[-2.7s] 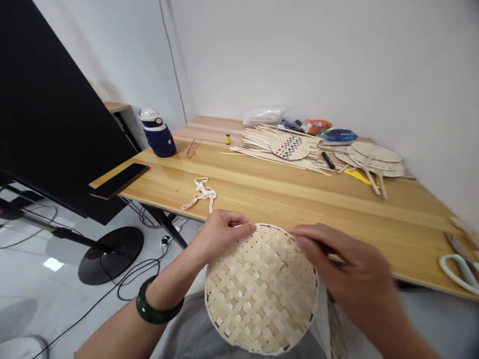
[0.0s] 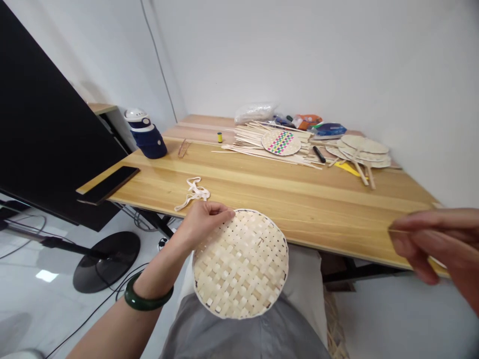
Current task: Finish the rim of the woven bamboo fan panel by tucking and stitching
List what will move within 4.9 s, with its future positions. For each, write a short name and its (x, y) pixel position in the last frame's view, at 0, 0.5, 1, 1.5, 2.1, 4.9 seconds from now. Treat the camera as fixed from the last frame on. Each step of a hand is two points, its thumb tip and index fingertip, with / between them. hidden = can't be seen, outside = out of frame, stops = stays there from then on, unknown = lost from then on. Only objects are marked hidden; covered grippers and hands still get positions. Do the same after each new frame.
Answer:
round woven bamboo fan panel: (240, 263) (235, 255) (249, 277) (258, 279) (262, 280) (283, 291)
needle with yellow thread: hidden hidden hidden (272, 225) (264, 225) (358, 292)
left hand: (237, 213)/(234, 221) (226, 208)/(224, 214) (250, 226)/(247, 235) (259, 236)/(260, 242) (265, 243)/(266, 248) (269, 224)/(263, 231)

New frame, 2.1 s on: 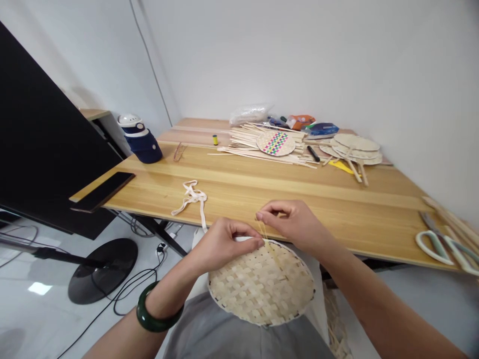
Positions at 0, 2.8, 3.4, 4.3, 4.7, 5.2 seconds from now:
round woven bamboo fan panel: (261, 281) (281, 291) (292, 299) (291, 298) (293, 300) (288, 299)
needle with yellow thread: (261, 225) (357, 288) hidden hidden hidden hidden
left hand: (263, 243)/(264, 248) (266, 224)/(261, 231) (284, 237)/(281, 237) (280, 239)/(277, 241) stops
right hand: (259, 214)/(260, 224) (354, 285)/(355, 289) (287, 235)/(284, 236) (287, 254)/(282, 245) (290, 253)/(283, 246) (285, 250)/(283, 245)

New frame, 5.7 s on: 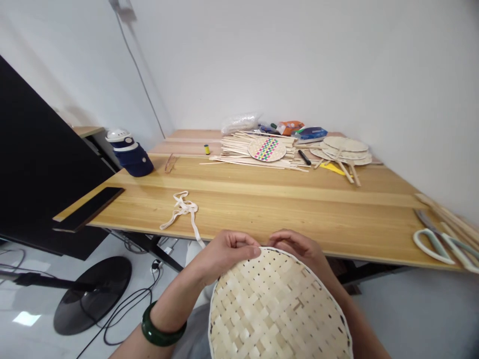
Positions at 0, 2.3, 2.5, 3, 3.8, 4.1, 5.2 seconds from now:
round woven bamboo fan panel: (277, 315) (242, 304) (239, 316) (238, 320) (237, 321) (236, 323) (232, 303)
needle with yellow thread: hidden hidden (241, 242) (242, 246) (243, 247) (242, 247) (271, 230)
left hand: (265, 251)/(261, 256) (227, 240)/(224, 247) (232, 247)/(232, 253) (232, 250)/(233, 257) (231, 252)/(233, 260) (232, 252)/(235, 260) (223, 237)/(222, 244)

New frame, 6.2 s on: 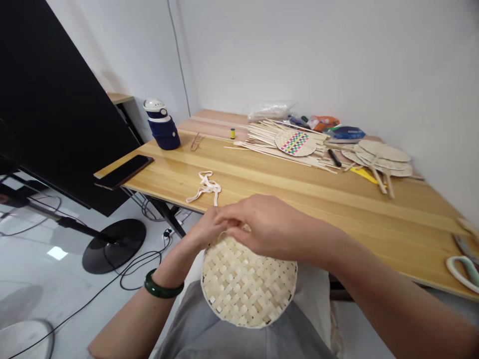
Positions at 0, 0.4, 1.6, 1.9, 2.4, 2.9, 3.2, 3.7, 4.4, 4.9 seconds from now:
round woven bamboo fan panel: (249, 278) (254, 277) (268, 282) (275, 283) (245, 271) (270, 274) (281, 276) (286, 276) stops
needle with yellow thread: (280, 219) (270, 218) hidden hidden hidden hidden (294, 246) (301, 249) (308, 253) (308, 254)
left hand: (244, 223)/(242, 228) (252, 229)/(252, 234) (248, 217)/(244, 222) (244, 214)/(241, 218) (219, 206)/(222, 207) (258, 216)/(255, 222) (282, 229)/(283, 233) (280, 243)/(289, 219) (269, 223)/(281, 223) (263, 229)/(277, 229)
right hand: (234, 227)/(226, 236) (270, 211)/(276, 231) (418, 217)/(438, 243) unknown

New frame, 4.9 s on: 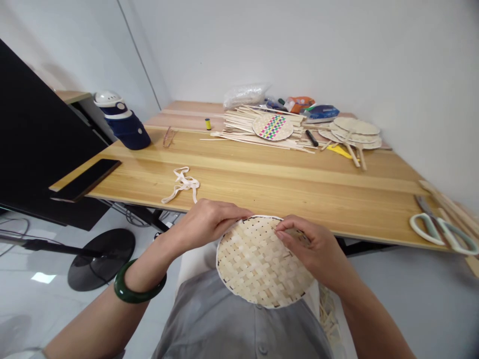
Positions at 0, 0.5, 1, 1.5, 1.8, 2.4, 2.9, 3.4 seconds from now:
left hand: (240, 219)/(255, 217) (240, 222)/(253, 217) (236, 222)/(248, 216) (233, 227)/(248, 218) (236, 228)/(248, 217) (252, 218)/(253, 211) (254, 219)/(257, 220) (260, 218)/(259, 216)

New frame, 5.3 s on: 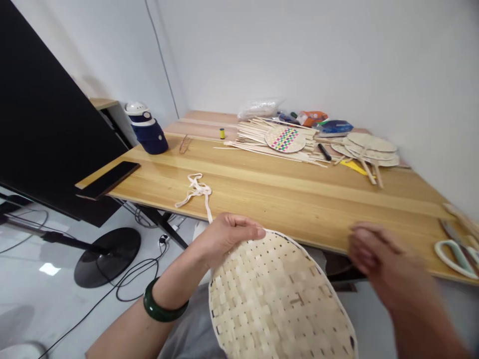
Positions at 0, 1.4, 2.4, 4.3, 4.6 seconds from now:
round woven bamboo fan panel: (278, 304) (288, 314) (284, 311) (253, 276) (255, 287)
left hand: (268, 233)/(263, 234) (281, 243)/(278, 241) (279, 241)/(274, 244) (240, 218)/(236, 228) (252, 226)/(249, 237)
right hand: (339, 232)/(336, 233) (284, 240)/(283, 244) (280, 234)/(279, 239) unknown

